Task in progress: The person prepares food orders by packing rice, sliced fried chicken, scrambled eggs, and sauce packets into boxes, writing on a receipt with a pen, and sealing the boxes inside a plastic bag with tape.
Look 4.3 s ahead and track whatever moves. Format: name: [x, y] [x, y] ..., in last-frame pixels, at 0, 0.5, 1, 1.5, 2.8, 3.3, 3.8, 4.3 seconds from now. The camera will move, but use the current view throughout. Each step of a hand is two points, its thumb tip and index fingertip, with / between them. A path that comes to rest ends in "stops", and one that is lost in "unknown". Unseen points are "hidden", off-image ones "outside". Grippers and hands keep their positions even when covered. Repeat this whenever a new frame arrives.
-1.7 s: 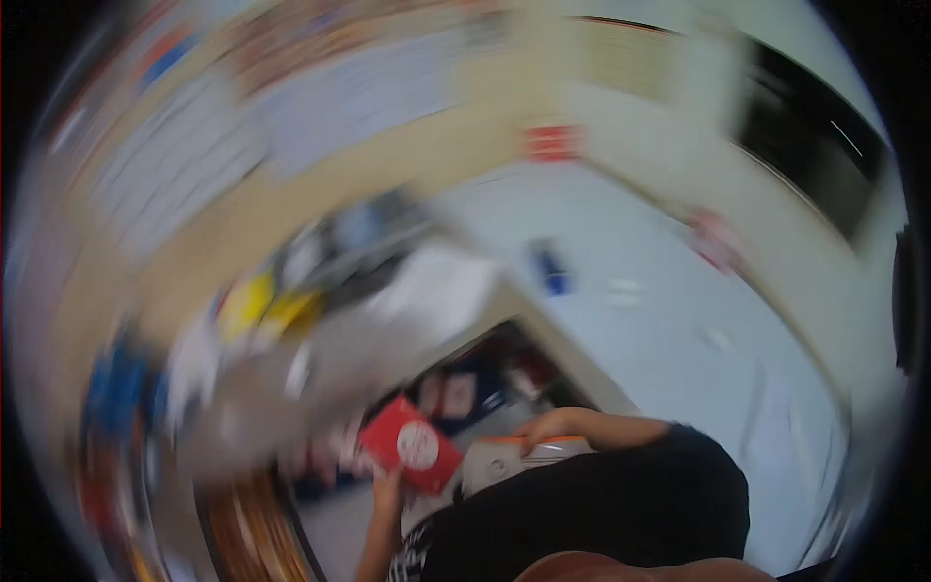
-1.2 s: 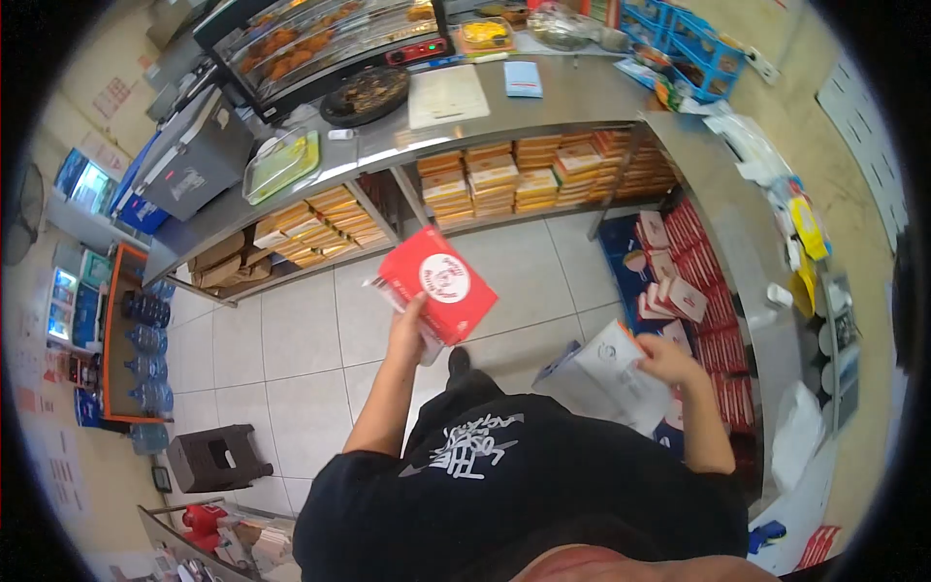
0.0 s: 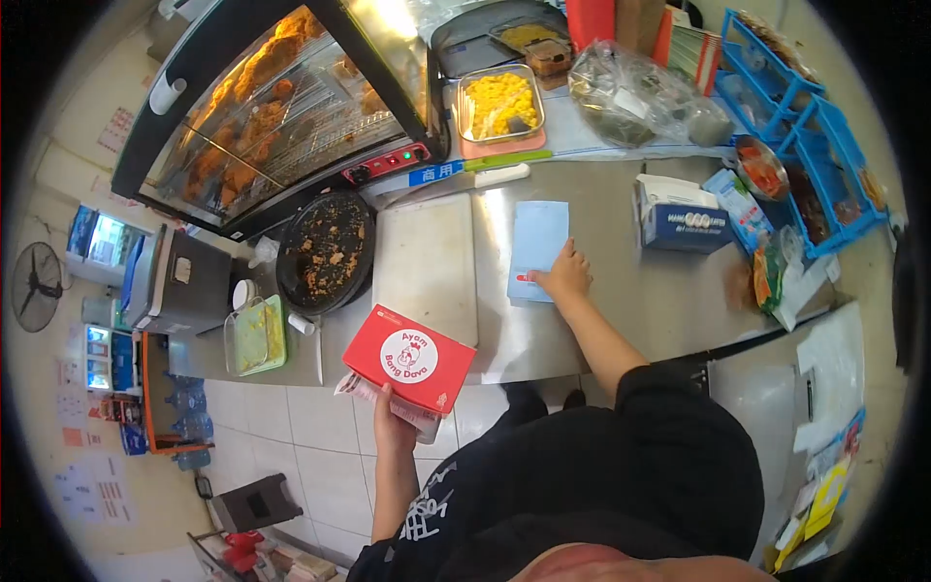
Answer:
red takeaway box: hidden [436, 236] [489, 230] [535, 241] [565, 224] stops
light blue flat packet: [540, 250] [589, 142] [585, 144] [585, 144] [585, 144] [585, 144] hidden hidden
printed receipt with QR code: hidden [387, 247] [448, 223] hidden [383, 421] [233, 494] [159, 417] [137, 398]
right hand: [536, 272]/[573, 238] [589, 146]/[606, 129] [491, 233]/[495, 178] [639, 199]/[620, 193] [418, 402]/[409, 395] [202, 444]/[201, 439] [160, 337]/[158, 338] [144, 325]/[143, 321]

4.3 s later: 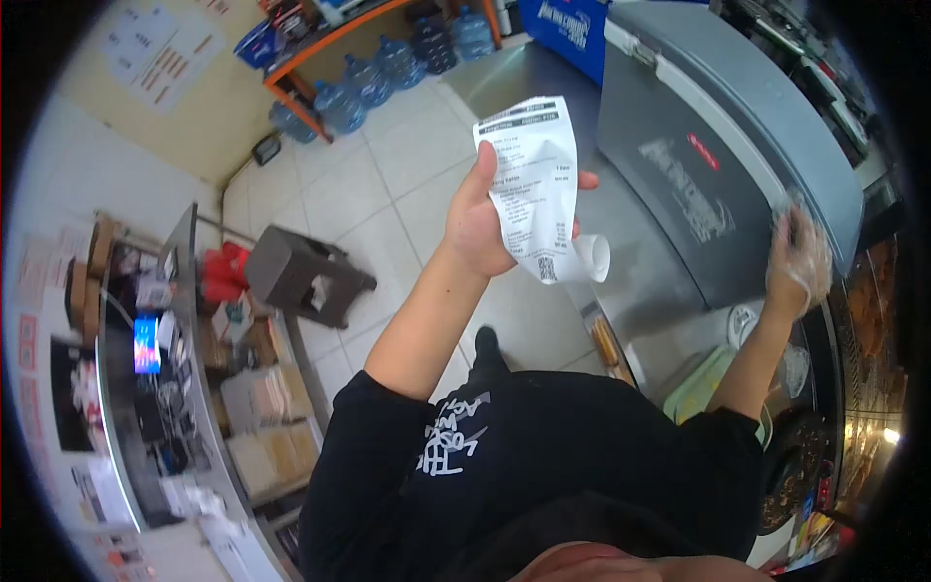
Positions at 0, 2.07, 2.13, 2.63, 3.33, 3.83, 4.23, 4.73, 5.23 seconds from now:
printed receipt with QR code: [532, 189] hidden hidden outside outside outside outside outside outside
gray cooler lid: [756, 102] [774, 33] [779, 36] [820, 89] hidden hidden hidden [803, 134] [803, 134]
paper-wrapped rice portion: hidden [669, 60] [681, 43] [548, 475] outside outside outside outside hidden
paper-wrapped rice portion: hidden hidden hidden [480, 492] outside outside outside outside hidden
right hand: [789, 217]/[797, 210] [675, 74]/[682, 69] [683, 62]/[695, 54] [484, 520]/[550, 535] outside outside outside unknown

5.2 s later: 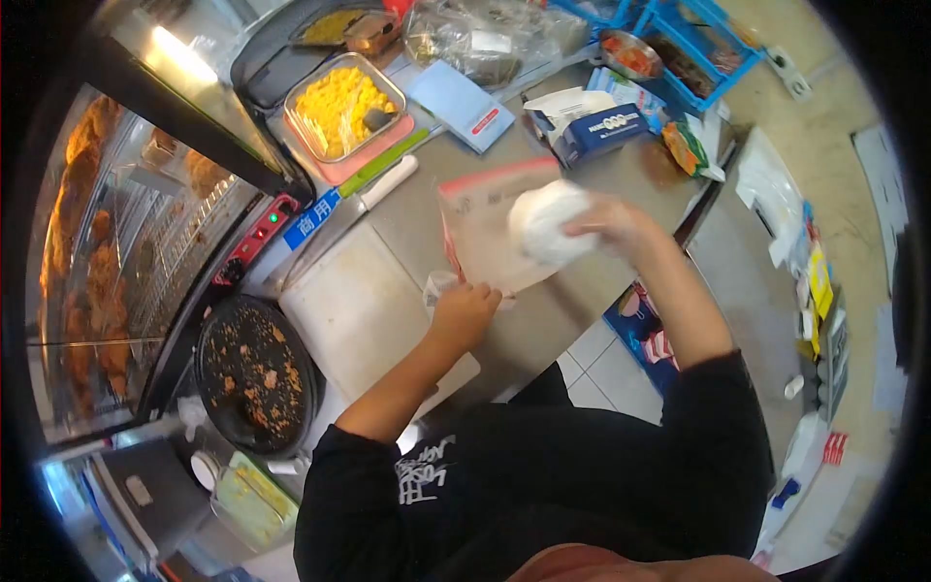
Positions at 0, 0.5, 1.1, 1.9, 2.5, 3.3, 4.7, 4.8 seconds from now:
navy and orange takeaway box: [589, 125] [589, 125] [619, 163] hidden hidden [599, 178] stops
printed receipt with QR code: [442, 291] [589, 212] [567, 162] [130, 346] [126, 348] [345, 526] [376, 269] [388, 289]
paper-wrapped rice portion: [532, 221] [490, 258] stops
paper-wrapped rice portion: [561, 223] [573, 73] hidden hidden hidden hidden hidden hidden
white-handled knife: [356, 207] [356, 207] [356, 207] [356, 207] [356, 207] [354, 215] [397, 361] [406, 372]
sliding glass warmer door: [128, 246] [128, 246] [128, 246] [89, 319] [83, 363] hidden hidden hidden
left hand: [486, 308]/[491, 297] [588, 220]/[584, 203] [540, 194]/[533, 179] [135, 302]/[138, 296] [129, 370]/[126, 357] [350, 543]/[349, 529] [362, 309]/[367, 289] [372, 324]/[376, 305]
right hand: [566, 237]/[548, 222] [584, 97]/[578, 79] [617, 163]/[620, 156] [117, 107]/[108, 91] [109, 147]/[106, 124] [341, 204]/[343, 191] [422, 385]/[423, 378] [423, 389]/[426, 384]

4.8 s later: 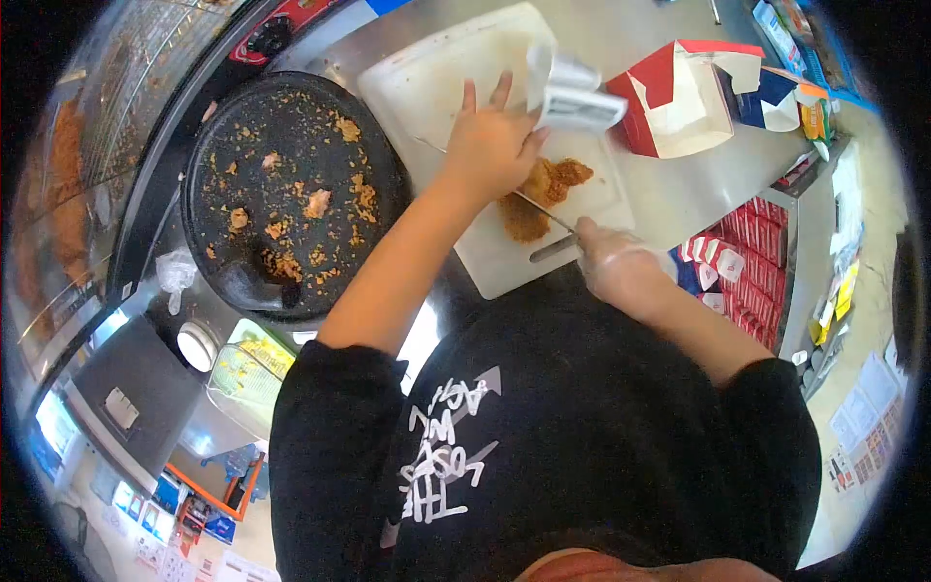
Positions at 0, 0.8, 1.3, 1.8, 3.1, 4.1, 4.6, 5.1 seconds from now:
printed receipt with QR code: [575, 96] [560, 50] [642, 36] outside [369, 369] [807, 140] [786, 143] [813, 89]
fried chicken fillet: [540, 196] [540, 196] [540, 196] [540, 196] [522, 210] [786, 106] [780, 86] [780, 86]
white-handled knife: [544, 212] [547, 214] [562, 165] [551, 80] [523, 69] stops
left hand: [535, 136]/[539, 112] [535, 106]/[535, 83] [592, 67]/[582, 51] [391, 66]/[389, 54] [323, 348]/[341, 309] [732, 111]/[712, 85] [657, 102]/[642, 67] [723, 27]/[700, 16]
right hand: [583, 244]/[586, 237] [586, 250]/[585, 238] [606, 221]/[603, 215] [605, 157]/[600, 132] [507, 223]/[496, 181] [772, 87]/[771, 73] [847, 114]/[842, 114] [849, 140]/[847, 135]

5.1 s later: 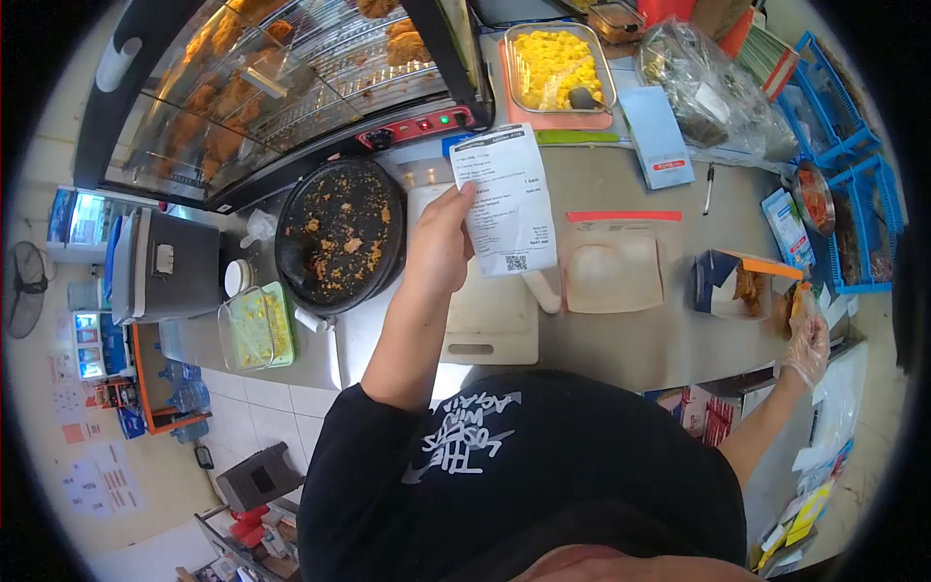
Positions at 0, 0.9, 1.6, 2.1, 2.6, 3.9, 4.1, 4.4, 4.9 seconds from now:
navy and orange takeaway box: [742, 287] [742, 287] [733, 256] [746, 249] [749, 268] stops
printed receipt with QR code: [505, 201] [651, 157] [747, 200] [746, 186] [753, 240] [721, 329] stops
curled white receipt: [116, 64] [116, 64] [116, 64] [116, 64] [116, 64] [116, 64] [116, 64] [116, 64] [201, 118]
small dark sauce packet: hidden hidden hidden [823, 114] [734, 278] hidden hidden hidden hidden
left hand: [466, 185]/[493, 182] [625, 148]/[625, 126] [743, 220]/[739, 214] [745, 210]/[740, 198] [744, 278]/[758, 256] [157, 139]/[156, 124] [107, 154]/[101, 150] [107, 114]/[90, 118] [176, 134]/[157, 114]
right hand: [807, 316]/[808, 311] [852, 230]/[851, 229] [837, 118]/[836, 116] [834, 125]/[834, 124] [747, 276]/[743, 267] [805, 278]/[801, 284] [740, 277]/[739, 273] [575, 268]/[587, 257] [386, 153]/[399, 137]

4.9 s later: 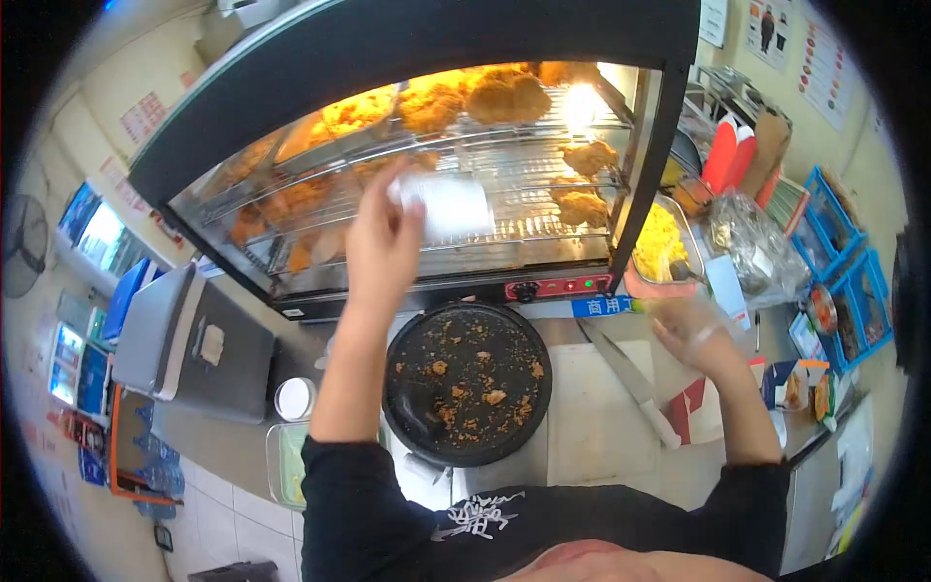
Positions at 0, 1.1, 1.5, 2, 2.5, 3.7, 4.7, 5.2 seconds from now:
curled white receipt: [447, 205] [342, 435] [315, 455] [316, 490] [329, 497] [350, 507] [399, 450] [402, 447]
fried chicken piece: [588, 159] [588, 159] [588, 159] [588, 159] [588, 159] [588, 159] [485, 378] [503, 377]
black stone pestle: [415, 400] [424, 402] [415, 392] [425, 349] [461, 326] [412, 400] [425, 430] hidden
left hand: [415, 207]/[388, 159] [333, 451]/[329, 445] [317, 476]/[311, 471] [304, 503]/[302, 502] [313, 503]/[299, 487] [338, 524]/[333, 509] [406, 471]/[375, 434] [416, 473]/[375, 429]
right hand: [661, 324]/[661, 310] [433, 419]/[426, 386] [422, 421]/[407, 380] [427, 369]/[426, 325] [467, 357]/[469, 317] [445, 417]/[424, 385] [487, 387]/[467, 372] [496, 378]/[487, 367]

